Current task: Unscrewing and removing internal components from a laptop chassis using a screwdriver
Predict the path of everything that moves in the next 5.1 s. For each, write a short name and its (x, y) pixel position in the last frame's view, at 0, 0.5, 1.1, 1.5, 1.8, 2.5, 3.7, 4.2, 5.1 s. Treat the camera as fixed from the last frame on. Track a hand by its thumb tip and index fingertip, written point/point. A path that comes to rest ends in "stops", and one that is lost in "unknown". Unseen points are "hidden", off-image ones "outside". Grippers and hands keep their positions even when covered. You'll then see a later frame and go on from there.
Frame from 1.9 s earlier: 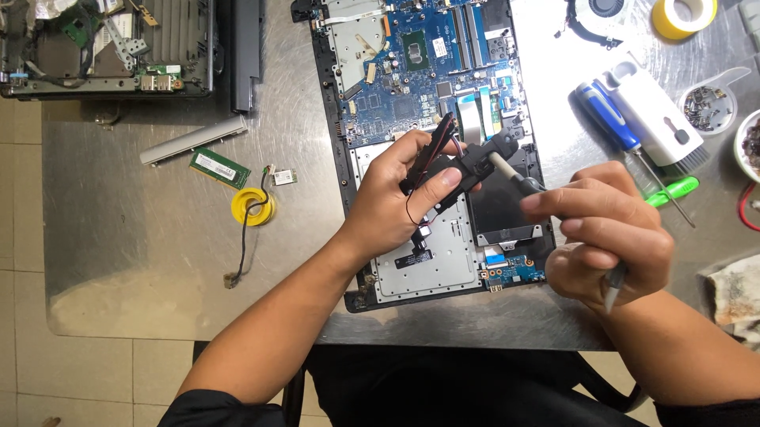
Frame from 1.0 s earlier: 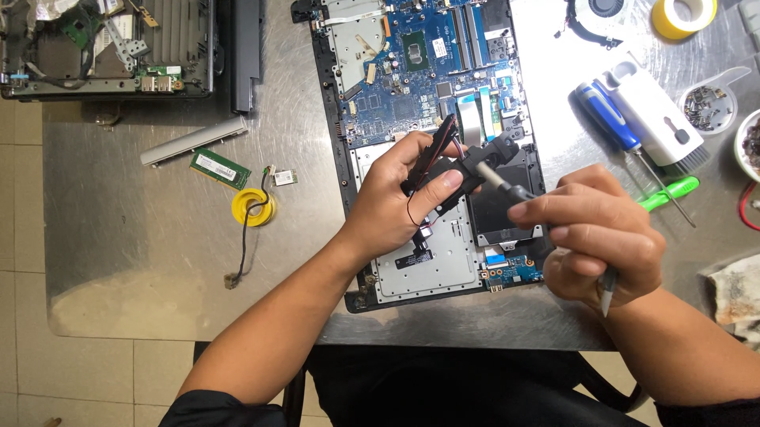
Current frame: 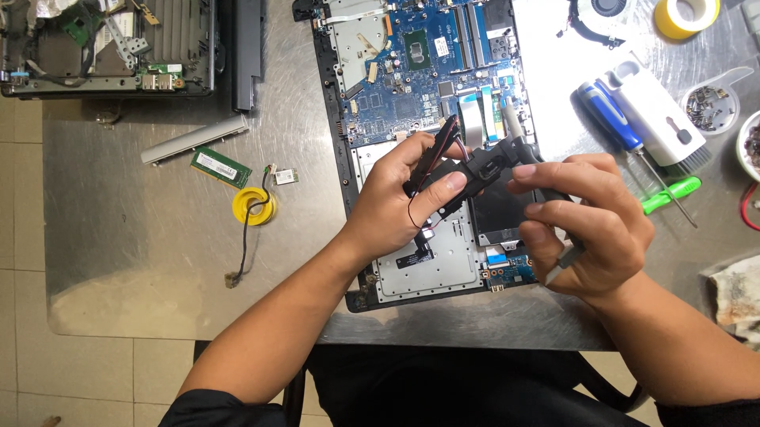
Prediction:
grey cleaning pen with white tip: (544, 184) (531, 176) (542, 161) (527, 161) (528, 155) (578, 173) (563, 248) (558, 248) (567, 206)
black box-shaped laptop speaker: (486, 166) (485, 167) (482, 178) (483, 184) (480, 178) (483, 188) (475, 169) (473, 169) (471, 148)
black laptop speaker with long thin arm: (427, 168) (424, 170) (433, 175) (429, 190) (427, 196) (424, 221) (424, 211) (422, 211) (417, 186)
left hand: (459, 175)/(463, 154) (460, 177)/(462, 156) (467, 197)/(465, 168) (467, 194)/(457, 166) (474, 198)/(481, 152) (473, 214)/(472, 177) (467, 198)/(467, 159) (469, 198)/(463, 159) (459, 179)/(464, 131)
right hand: (532, 223)/(540, 211) (501, 204)/(511, 196) (493, 185)/(509, 162) (485, 201)/(495, 181) (500, 195)/(500, 171) (511, 219)/(498, 197) (551, 267)/(561, 244) (537, 278)/(553, 253) (533, 213)/(535, 182)

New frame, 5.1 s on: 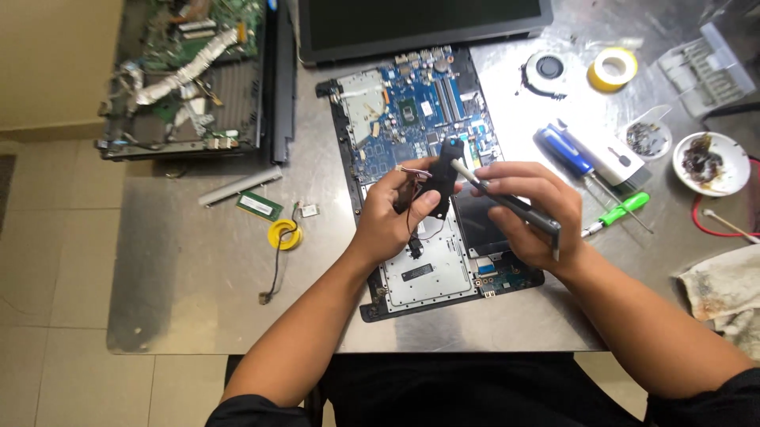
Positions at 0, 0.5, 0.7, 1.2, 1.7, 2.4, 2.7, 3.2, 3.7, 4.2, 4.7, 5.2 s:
grey cleaning pen with white tip: (511, 202) (515, 225) (532, 223) (520, 206) (509, 188) (523, 200) (512, 204) (510, 200) (508, 205) (502, 209) (498, 205) (548, 156)
black box-shaped laptop speaker: (445, 172) (451, 207) (461, 215) (448, 209) (434, 200) (455, 186) (446, 180) (436, 176) (440, 181) (435, 180) (431, 178) (469, 140)
black laptop speaker with long thin arm: (410, 202) (410, 211) (416, 216) (417, 209) (407, 204) (416, 209) (408, 214) (406, 214) (406, 216) (403, 213) (401, 208) (411, 203)
left hand: (439, 194)/(440, 162) (444, 209)/(447, 174) (453, 213)/(458, 178) (444, 207)/(446, 177) (440, 202)/(443, 176) (442, 201)/(448, 173) (437, 205)/(444, 172) (430, 207)/(438, 175) (432, 207)/(441, 177) (427, 205)/(437, 178) (423, 201)/(433, 175) (405, 215)/(427, 169)
right hand: (487, 207)/(488, 189) (474, 217)/(478, 198) (475, 210)/(479, 195) (457, 193)/(465, 180) (454, 180)/(461, 167) (465, 196)/(471, 187) (453, 202)/(461, 194) (466, 191)/(467, 184) (459, 198)/(461, 191) (454, 199)/(456, 195) (457, 192)/(456, 184) (506, 140)/(508, 134)

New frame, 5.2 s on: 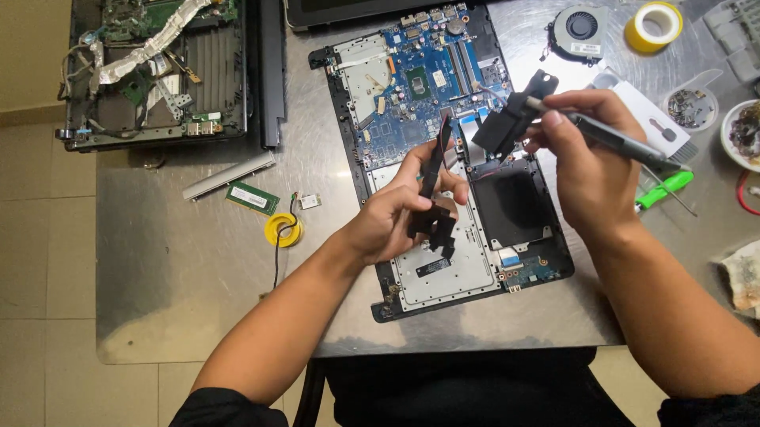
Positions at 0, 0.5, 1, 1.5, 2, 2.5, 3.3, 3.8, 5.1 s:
grey cleaning pen with white tip: (600, 132) (582, 131) (564, 173) (511, 225) (488, 247) (485, 243) (576, 186) (555, 178) (572, 118)
black box-shaped laptop speaker: (513, 115) (497, 130) (487, 132) stops
black laptop speaker with long thin arm: (432, 190) (437, 167) (432, 161) (445, 167) (445, 167) (438, 165) (433, 150) (442, 165) (424, 174)
left hand: (426, 205)/(449, 150) (448, 191)/(446, 141) (449, 184)/(427, 136) (453, 190)/(432, 143) (455, 194)/(426, 145) (450, 188)/(415, 140) (429, 168)/(411, 125) (446, 187)/(429, 130) (433, 171)/(437, 133)
right hand: (548, 113)/(549, 106) (526, 124)/(526, 119) (497, 170)/(508, 163) (468, 199)/(477, 194) (458, 206)/(465, 209) (464, 210)/(473, 215) (529, 183)/(553, 167) (502, 184)/(527, 170) (559, 140)/(585, 130)

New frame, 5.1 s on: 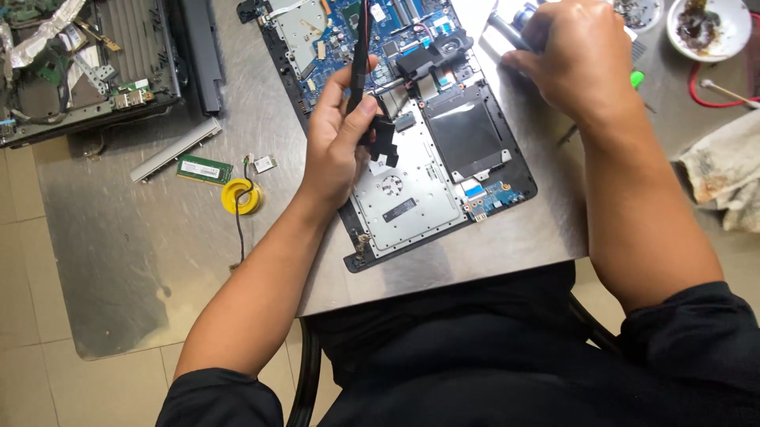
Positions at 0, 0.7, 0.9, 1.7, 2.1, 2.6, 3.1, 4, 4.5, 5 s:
grey cleaning pen with white tip: (518, 36) outside (672, 41) (729, 165) stops
black box-shaped laptop speaker: (432, 55) (432, 55) (432, 55) (432, 55) (432, 55) (432, 55) (445, 61) (490, 44) hidden hidden
black laptop speaker with long thin arm: (365, 107) (351, 114) (355, 122) (363, 130) (349, 125) (342, 100) (350, 90) (535, 110) (516, 63) (502, 29)
left hand: (371, 99)/(372, 61) (373, 110)/(345, 63) (380, 120)/(353, 69) (377, 123)/(376, 108) (367, 111)/(356, 76) (343, 103)/(321, 53) (353, 99)/(323, 52) (505, 154)/(499, 110) (497, 240)/(466, 224) (477, 238)/(462, 233)
right hand: (507, 62)/(532, 45) (635, 10)/outside (685, 93)/(697, 25) (613, 93)/(655, 52) (433, 112)/(417, 39) (485, 44)/(466, 20) (445, 72)/(445, 50) (524, 15)/(494, 38) unknown

